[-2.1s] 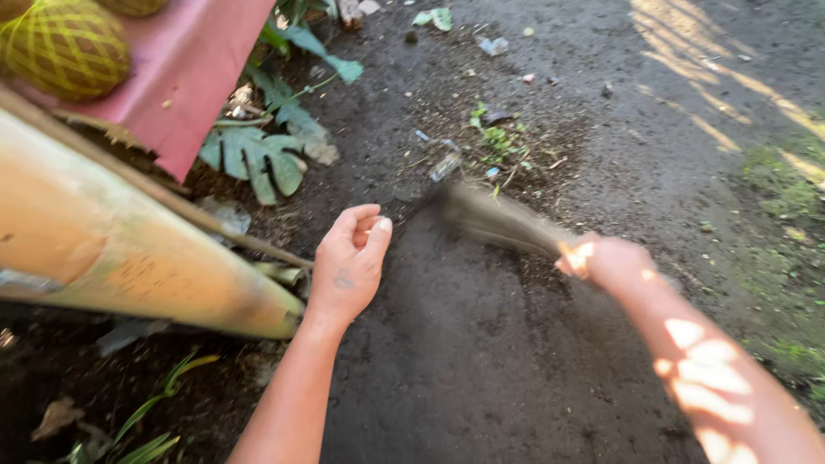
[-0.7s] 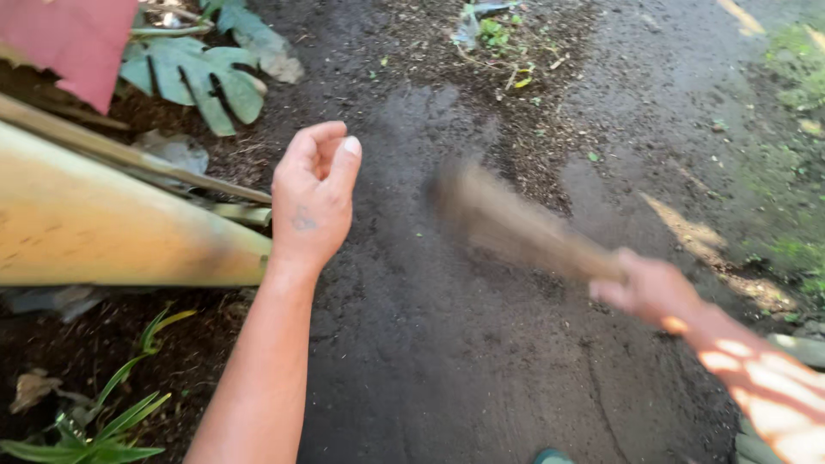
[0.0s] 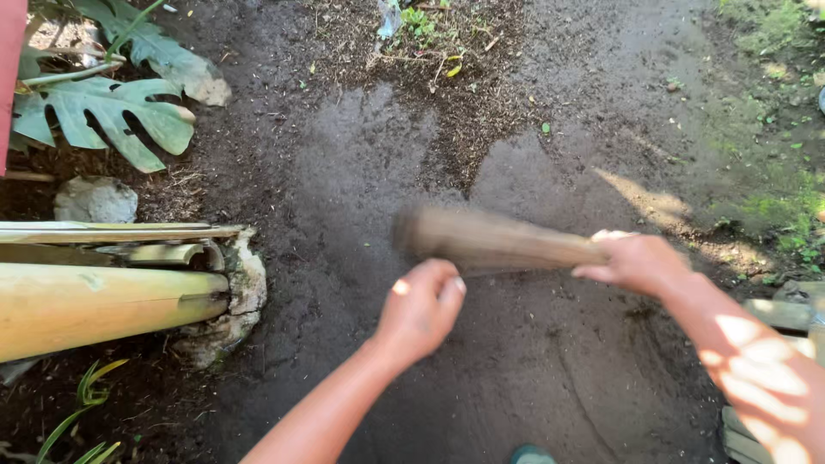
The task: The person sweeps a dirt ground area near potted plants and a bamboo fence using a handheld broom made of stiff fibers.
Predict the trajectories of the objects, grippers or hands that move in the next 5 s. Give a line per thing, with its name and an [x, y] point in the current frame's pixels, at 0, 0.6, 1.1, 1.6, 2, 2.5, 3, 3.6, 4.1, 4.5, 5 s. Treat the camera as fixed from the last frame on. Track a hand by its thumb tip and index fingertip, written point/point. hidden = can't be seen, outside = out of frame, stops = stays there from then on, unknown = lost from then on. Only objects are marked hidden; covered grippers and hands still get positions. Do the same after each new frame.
stiff fiber hand broom: [509, 245] [591, 253] [583, 256] [615, 386] [631, 450] [613, 447] [576, 392] [483, 322] [634, 404] [520, 259] [554, 233]
small narrow-leaved weed: hidden outside outside outside outside outside outside [558, 181] [477, 85] stops
left hand: [461, 283]/[454, 274] [585, 382]/[574, 318] [556, 349]/[548, 322] outside/[551, 434] outside outside outside/[535, 448] [496, 453]/[474, 409] [590, 435]/[573, 377] [507, 296]/[493, 253] [467, 285]/[452, 245]
right hand: [582, 269]/[597, 247] [580, 320]/[543, 298] outside outside outside outside outside [590, 259]/[643, 224] [593, 411]/[577, 402] [475, 274]/[469, 281] [503, 240]/[503, 248]

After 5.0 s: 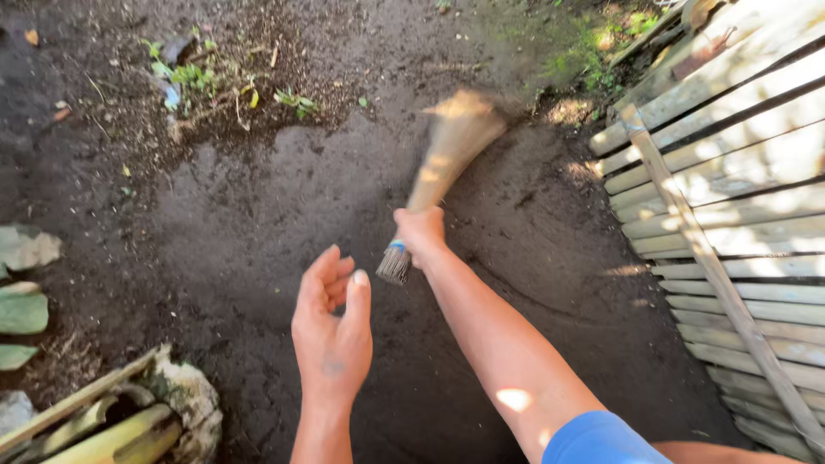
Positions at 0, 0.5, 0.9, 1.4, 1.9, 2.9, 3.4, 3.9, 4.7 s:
stiff fiber hand broom: [434, 180] [398, 136] [489, 105] [543, 64] [372, 55] [280, 240] [195, 157] [146, 176] [59, 62]
left hand: [358, 276]/[333, 250] [292, 316]/[271, 291] [265, 324]/[240, 304] [270, 331]/[240, 310] [209, 410]/[171, 396] [181, 377]/[168, 356] [195, 326]/[174, 317] [129, 302]/[115, 300] [53, 294]/[33, 298]
right hand: [399, 212]/[406, 217] [387, 179]/[395, 176] [438, 149]/[450, 146] [509, 97]/[515, 101] [382, 107]/[385, 97] [325, 234]/[321, 198] [241, 148]/[241, 119] [168, 153]/[170, 128] [114, 66]/[130, 32]

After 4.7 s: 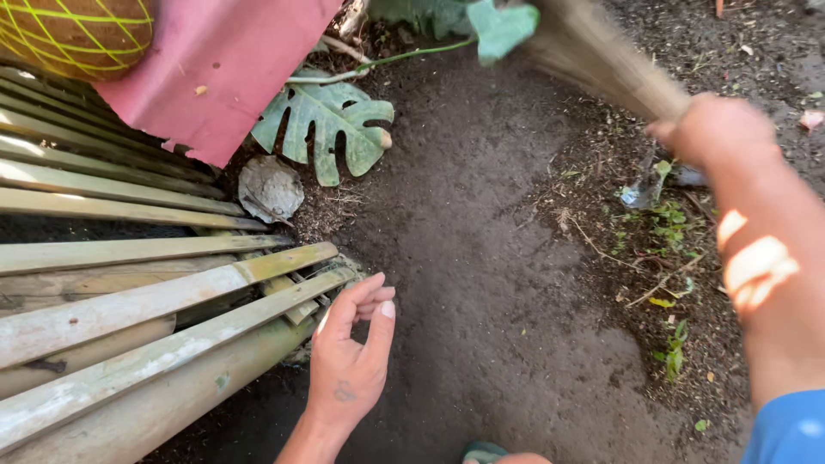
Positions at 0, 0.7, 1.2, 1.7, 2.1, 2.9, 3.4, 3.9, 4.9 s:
stiff fiber hand broom: [632, 75] [705, 201] [535, 260] [537, 221] [742, 145] [667, 254] [772, 226] [753, 296] [704, 375]
clear plastic wrapper: [641, 188] [641, 188] [641, 188] [641, 188] [671, 106] [709, 150] hidden hidden hidden
clump of green leaves and twigs: [666, 226] [666, 226] [666, 226] [666, 226] [666, 226] [820, 135] outside outside outside
left hand: [388, 306]/[379, 276] [478, 89]/[471, 62] [451, 31]/[446, 8] outside [485, 70]/[480, 47] [568, 155]/[562, 134] [566, 149]/[562, 129] [596, 141]/[590, 121] [603, 109]/[596, 85]
right hand: [647, 134]/[699, 130] [742, 270]/[792, 272] [585, 280]/[610, 265] [575, 274]/[603, 260] [726, 209]/[790, 222] [714, 342]/[742, 330] [779, 314]/outside [765, 365]/[811, 375] [775, 436]/[788, 418]

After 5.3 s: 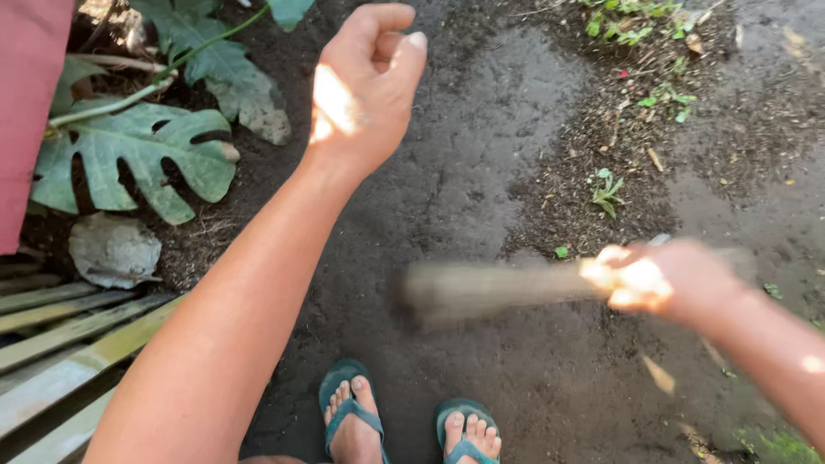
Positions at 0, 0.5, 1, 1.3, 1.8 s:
stiff fiber hand broom: [548, 284] [434, 321] [477, 193] [448, 89] [556, 134]
left hand: [412, 36]/[407, 14] [405, 32]/[404, 11] [327, 23]/[322, 2] [298, 19]/outside [326, 37]/[316, 15]
right hand: [619, 298]/[617, 278] [485, 315]/[493, 297] [531, 225]/[547, 207] [496, 130]/[530, 109] [610, 169]/[647, 151]

